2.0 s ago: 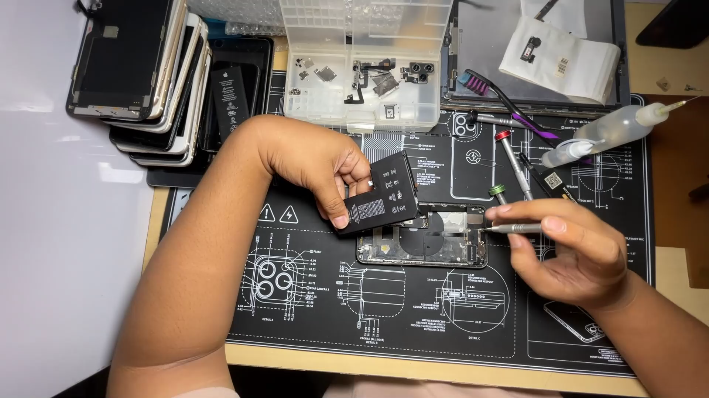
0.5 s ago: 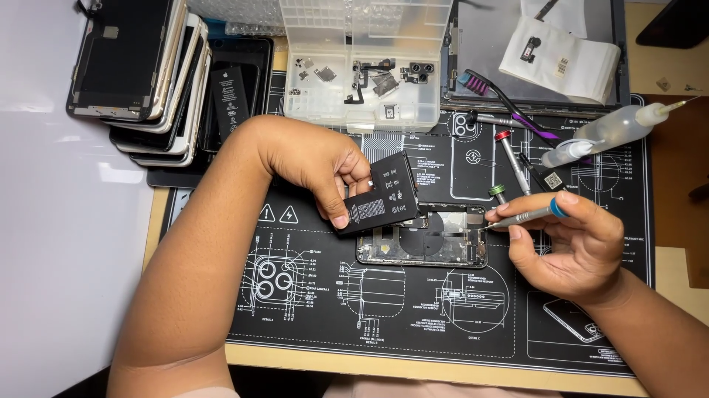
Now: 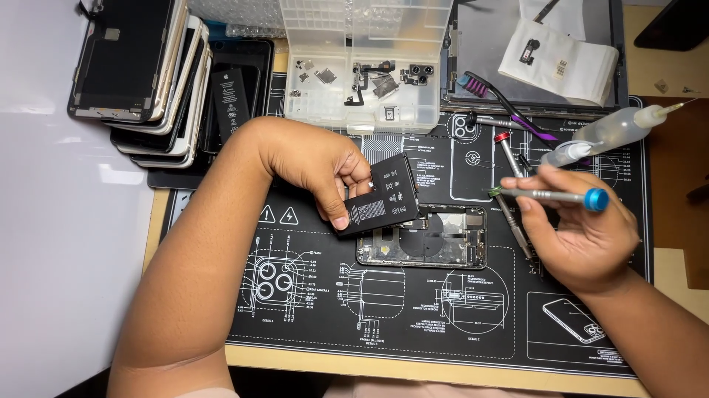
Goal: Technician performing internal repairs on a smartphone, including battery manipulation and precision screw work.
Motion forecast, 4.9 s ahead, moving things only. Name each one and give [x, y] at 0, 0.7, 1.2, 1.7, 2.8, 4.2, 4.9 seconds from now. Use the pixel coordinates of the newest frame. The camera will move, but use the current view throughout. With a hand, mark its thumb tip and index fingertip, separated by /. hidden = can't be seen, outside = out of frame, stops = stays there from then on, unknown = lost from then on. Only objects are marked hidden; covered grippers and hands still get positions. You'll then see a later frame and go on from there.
black L-shaped phone battery: [383, 201] [384, 202] [383, 202] [385, 202] [384, 202] [395, 239] [412, 266]
blue-capped precision screwdriver: [548, 196] [514, 212] [516, 227] [542, 221] [512, 259] [515, 293] [492, 321]
left hand: [341, 228]/[346, 204] [341, 229]/[342, 202] [340, 229]/[349, 208] [341, 230]/[344, 205] [341, 230]/[346, 203] [342, 245]/[368, 238] [371, 275]/[372, 262]
right hand: [522, 196]/[540, 172] [492, 208]/[489, 208] [491, 214]/[478, 206] [517, 210]/[495, 193] [472, 250]/[482, 239] [464, 261]/[482, 248] [454, 288]/[456, 274]

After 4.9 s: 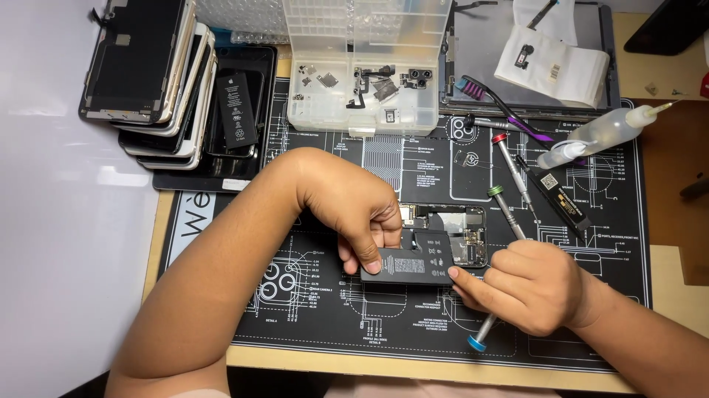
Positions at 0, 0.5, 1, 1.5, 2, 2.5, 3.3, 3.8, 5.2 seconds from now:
black L-shaped phone battery: [414, 262] [416, 250] [426, 242] [433, 241] stops
blue-capped precision screwdriver: [494, 314] [491, 301] [497, 290] [506, 287] [511, 276] [510, 276] [503, 277] [503, 277] [512, 275]
left hand: [374, 271]/[375, 258] [378, 258]/[381, 255] [389, 252]/[386, 245] [386, 279]/[401, 233] [385, 259]/[398, 237] [382, 243]/[403, 230] [381, 245]/[401, 235] [385, 250]/[405, 233] [379, 266]/[405, 236]
right hand: [456, 283]/[458, 269] [453, 267]/[461, 261] [463, 262]/[469, 252] [468, 258]/[478, 250] [477, 249]/[480, 238] [471, 258]/[475, 236] [469, 256]/[476, 240] [469, 259]/[476, 240] [473, 260]/[478, 231]

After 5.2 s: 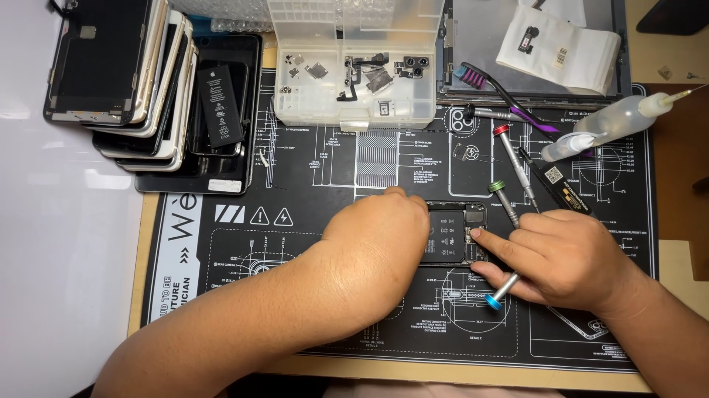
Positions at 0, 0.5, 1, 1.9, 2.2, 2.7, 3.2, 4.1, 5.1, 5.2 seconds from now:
black L-shaped phone battery: [436, 240] [434, 240] [434, 241] [436, 240] [436, 239] [436, 240] [435, 240] [439, 249] [508, 225] [517, 222]
opened smartphone chassis: [432, 233] [432, 233] [432, 233] [432, 233] [432, 233] [432, 233] [426, 235] [437, 244] [505, 229] [513, 227]
blue-capped precision screwdriver: [514, 277] [511, 280] [508, 280] [509, 282] [503, 288] [500, 286] [502, 285] [573, 228] hidden hidden
left hand: [376, 268]/[403, 236] [377, 256]/[399, 237] [377, 260]/[400, 236] [384, 249]/[405, 240] [385, 242]/[403, 244] [380, 241]/[400, 245] [403, 265]/[404, 181] [410, 275]/[418, 215] [495, 269]/[489, 210] [507, 255]/[493, 210]
right hand: [473, 261]/[479, 231] [475, 261]/[474, 233] [474, 260]/[474, 234] [469, 266]/[474, 235] [461, 273]/[464, 244] [464, 267]/[461, 244] [465, 267]/[461, 243] [575, 238]/[569, 226] [578, 237]/[573, 247] [577, 252]/[548, 239]

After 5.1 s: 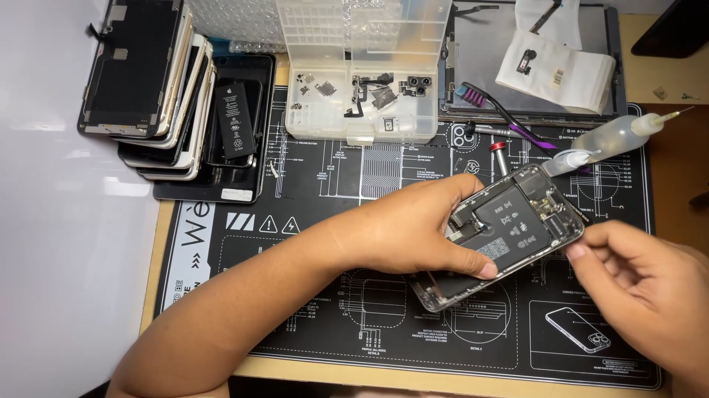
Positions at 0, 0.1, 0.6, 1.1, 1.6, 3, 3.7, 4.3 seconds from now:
black L-shaped phone battery: [504, 235] [514, 233] [534, 229] [537, 235] [534, 236] [523, 234] [533, 236] [538, 228]
opened smartphone chassis: [497, 238] [508, 238] [533, 231] [532, 237] [534, 234] [525, 232] [531, 237] [538, 225]
left hand: [491, 277]/[487, 222] [503, 264]/[491, 222] [508, 235]/[518, 205] [513, 228]/[526, 213] [509, 221]/[518, 216] [507, 227]/[510, 221] [512, 243]/[528, 221] [514, 225]/[531, 198]
right hand: [575, 249]/[570, 259] [573, 264]/[546, 251] [543, 257]/[538, 226] [552, 255]/[547, 221] [540, 258]/[539, 223] [531, 258]/[530, 219] [537, 249]/[540, 215] [549, 245]/[545, 218]

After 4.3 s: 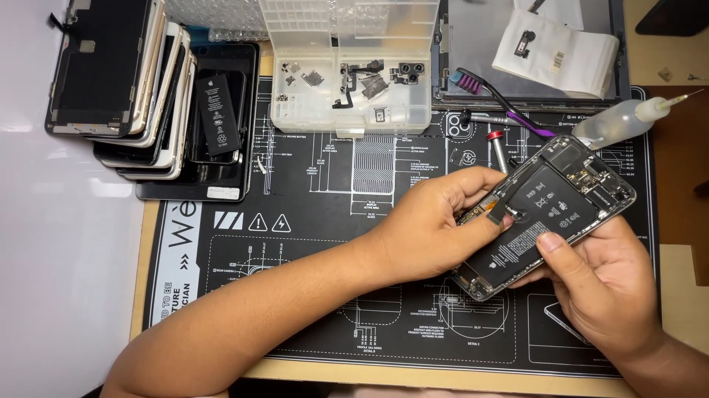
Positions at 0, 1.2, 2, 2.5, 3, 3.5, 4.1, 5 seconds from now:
black L-shaped phone battery: [535, 221] [527, 224] [523, 226] [522, 227] [556, 215] [573, 212] [496, 227] [489, 238]
opened smartphone chassis: [535, 218] [529, 218] [526, 219] [522, 221] [554, 204] [574, 201] [502, 215] [505, 229]
left hand: [509, 219]/[527, 190] [505, 212]/[520, 197] [499, 221]/[515, 201] [493, 224]/[513, 199] [511, 260]/[512, 227] [510, 223]/[503, 183] [490, 179]/[481, 124] [503, 200]/[509, 145]
right hand: [547, 238]/[542, 210] [545, 240]/[542, 205] [536, 246]/[531, 214] [521, 249]/[535, 210] [542, 231]/[567, 171] [574, 221]/[593, 179] [551, 247]/[509, 230] [524, 244]/[501, 208]

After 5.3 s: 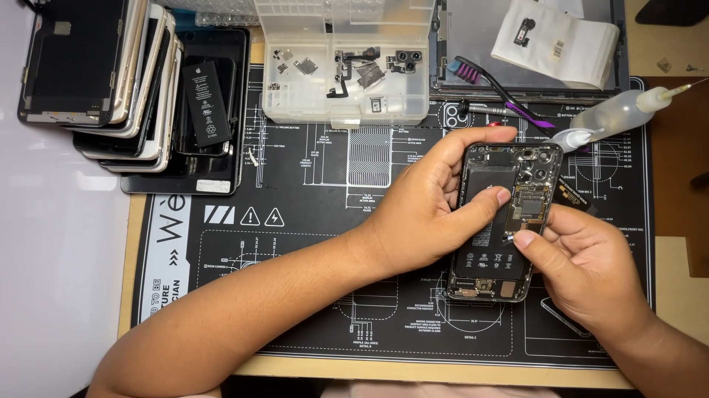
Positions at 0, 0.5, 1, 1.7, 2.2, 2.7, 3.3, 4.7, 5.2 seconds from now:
left hand: [505, 194]/[513, 135] [507, 205]/[523, 142] [505, 202]/[520, 138] [508, 202]/[507, 122] [500, 199]/[504, 128] [508, 218]/[521, 141] [507, 207]/[510, 132] [501, 202]/[508, 131] [506, 209]/[513, 141]
right hand: [519, 236]/[500, 202] [519, 240]/[500, 208] [516, 242]/[499, 209] [518, 237]/[502, 201] [513, 234]/[488, 219] [517, 242]/[496, 220] [522, 243]/[497, 209] [533, 222]/[515, 244] [535, 225]/[551, 264]

